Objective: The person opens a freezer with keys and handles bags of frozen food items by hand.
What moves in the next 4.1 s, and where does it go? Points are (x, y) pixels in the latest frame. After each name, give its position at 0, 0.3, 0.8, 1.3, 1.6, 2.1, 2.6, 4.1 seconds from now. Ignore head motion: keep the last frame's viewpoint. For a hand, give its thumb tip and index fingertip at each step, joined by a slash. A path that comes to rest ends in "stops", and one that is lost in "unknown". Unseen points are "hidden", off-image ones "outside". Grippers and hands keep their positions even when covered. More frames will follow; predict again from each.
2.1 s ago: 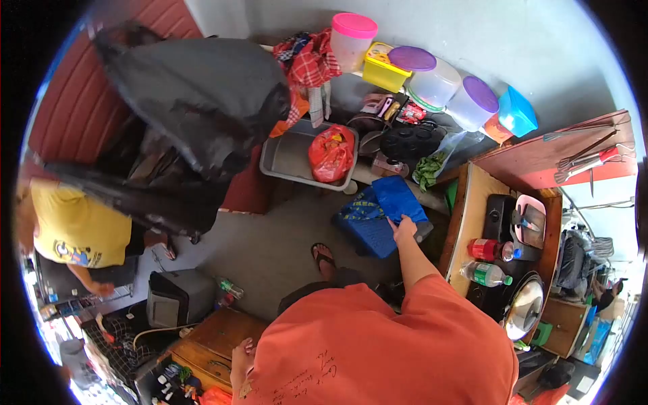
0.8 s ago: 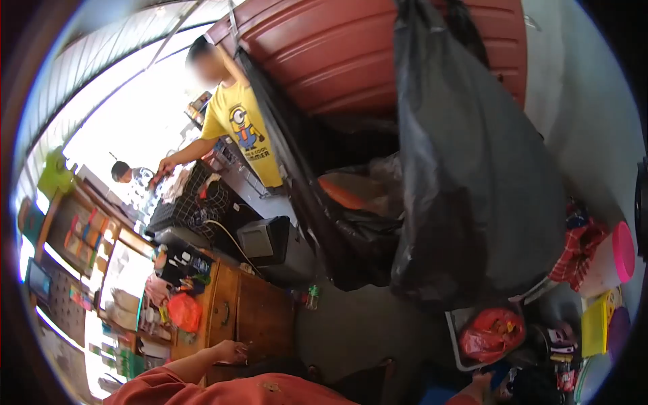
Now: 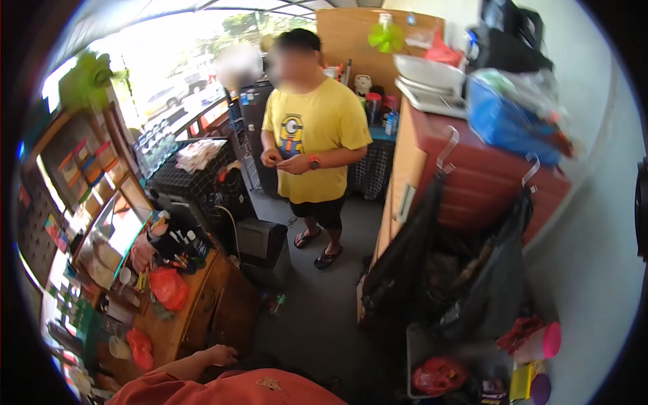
left hand: (236, 363)/(235, 354) (221, 362)/(221, 355) (175, 313)/(176, 311) (166, 264)/(166, 264) (197, 273)/(197, 272) (202, 293)/(202, 292) (199, 301)/(199, 297) (201, 299)/(199, 296)
right hand: (423, 377)/(423, 374) (373, 354)/(374, 353) (285, 309)/(290, 310) (305, 286)/(309, 289) (331, 263)/(334, 267) (298, 255)/(301, 257) (302, 266)/(306, 268) (301, 268)/(304, 269)

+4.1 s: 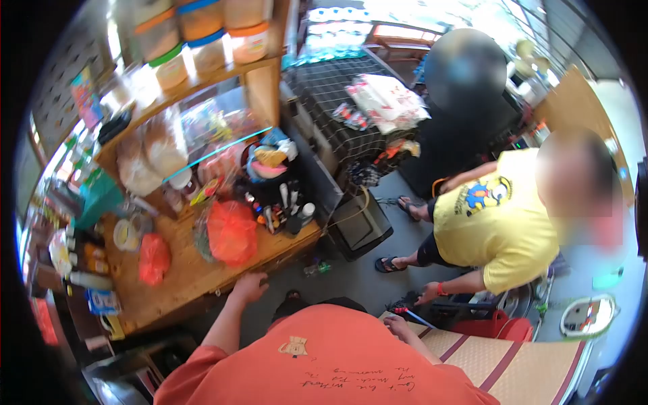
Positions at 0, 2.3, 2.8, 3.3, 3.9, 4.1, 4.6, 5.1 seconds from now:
bunch of keys with yellow fob: hidden (495, 71) (495, 71) (492, 68) (488, 69) (489, 70) (476, 51) (435, 58)
right hand: (384, 320)/(383, 318) (461, 261)/(458, 264) (484, 177)/(483, 177) (501, 73)/(500, 69) (495, 70)/(497, 70) (494, 68)/(496, 70) (475, 45)/(475, 45) (439, 54)/(438, 54)

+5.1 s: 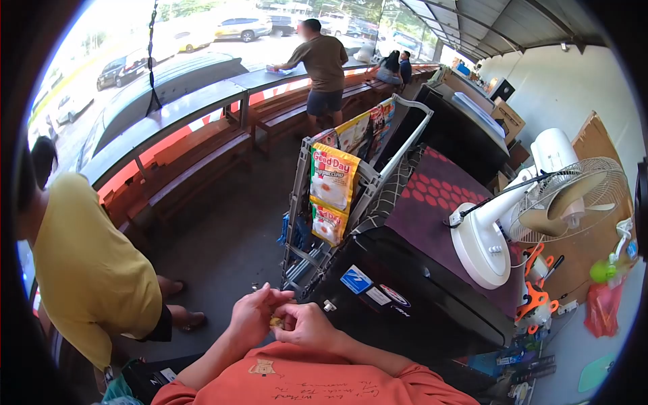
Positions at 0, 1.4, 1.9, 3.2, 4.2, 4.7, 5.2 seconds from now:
bunch of keys with yellow fob: (276, 321) (212, 261) (235, 280) (301, 298) (324, 317) (325, 317) (318, 321)
left hand: (264, 283)/(278, 294) (210, 251)/(218, 246) (225, 265)/(224, 260) (299, 296)/(300, 294) (237, 310)/(234, 309) (229, 317)/(227, 315) (225, 317)/(223, 316)
right hand: (277, 328)/(276, 318) (212, 269)/(203, 262) (222, 274)/(224, 275) (295, 303)/(299, 298) (321, 314)/(321, 321) (320, 315)/(321, 321) (320, 308)/(314, 313)

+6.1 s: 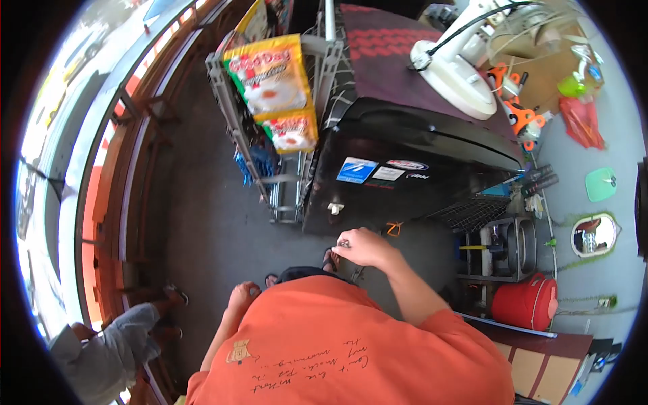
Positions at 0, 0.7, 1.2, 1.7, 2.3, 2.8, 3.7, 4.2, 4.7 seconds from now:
bunch of keys with yellow fob: (344, 244) (415, 85) (415, 85) (415, 85) (415, 85) (415, 85) hidden hidden hidden
black freezer door with white inner shelves: (405, 185) (405, 185) (420, 168) (431, 252) (466, 277) (454, 269) (416, 259) stops
left hand: (258, 291)/(257, 290) (247, 281)/(245, 278) (237, 253)/(237, 252) (210, 230)/(211, 233) (228, 255)/(225, 255) (251, 263)/(246, 260) (324, 235)/(328, 227) (324, 227)/(326, 220) (333, 218)/(336, 211)
right hand: (338, 249)/(342, 245) (366, 110)/(382, 111) (359, 138)/(374, 154) (451, 332)/(444, 348) (490, 358)/(498, 355) (428, 319)/(428, 313) (345, 214)/(346, 217) (339, 215)/(338, 216) (344, 228)/(343, 228)

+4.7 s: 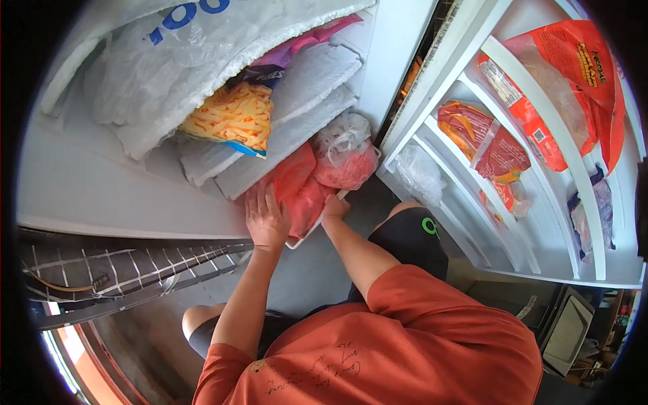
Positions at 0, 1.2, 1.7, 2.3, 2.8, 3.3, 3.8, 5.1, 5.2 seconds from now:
white plastic freezer drawer: (312, 194) (312, 210) (312, 209) (311, 207) (308, 196) (307, 199) (314, 210) (318, 204) (317, 201)
red plastic bag of frozen food: (288, 178) (289, 193) (293, 191) (295, 199) (325, 277) (290, 279) (284, 293) stops
left hand: (283, 203)/(274, 187) (264, 198)/(260, 188) (259, 207)/(260, 187) (279, 200)/(278, 202) (294, 281)/(278, 285) (267, 309)/(265, 305) (276, 208)/(272, 194) (290, 161)/(276, 154) (294, 161)/(281, 155)

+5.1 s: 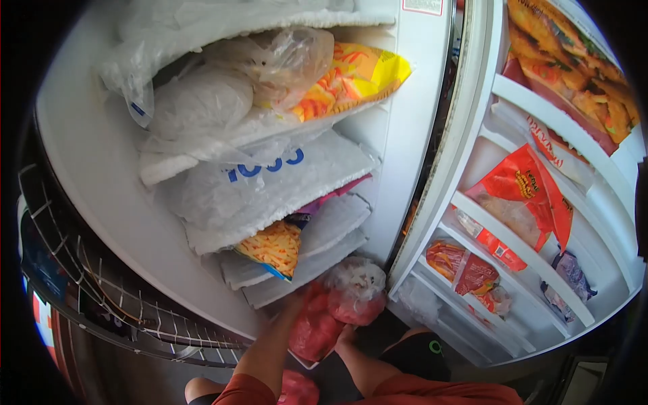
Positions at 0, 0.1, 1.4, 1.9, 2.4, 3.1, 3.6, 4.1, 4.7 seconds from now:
white plastic freezer drawer: (329, 326) (328, 324) (321, 308) (310, 312) (311, 306) stops
red plastic bag of frozen food: (315, 326) (314, 325) (327, 319) (329, 338) (296, 342) (300, 350) (298, 351) (298, 351) (292, 350)
clear plastic bag of pink frozen food: (356, 291) (356, 291) (356, 291) (356, 291) (342, 281) (336, 282) stops
left hand: (308, 288)/(296, 280) (311, 288)/(300, 281) (318, 335)/(317, 341) (285, 356)/(266, 367) (275, 372)/(272, 376) (310, 367)/(305, 373) (311, 368)/(303, 375) (309, 365)/(306, 370) (302, 364)/(301, 368)
right hand: (348, 320)/(343, 327) (350, 318)/(343, 325) (340, 316)/(340, 316) (335, 314)/(338, 309) (342, 289)/(358, 293) (366, 270)/(363, 268) (353, 273)/(360, 271) (360, 287)/(369, 287) (370, 259)/(371, 264)

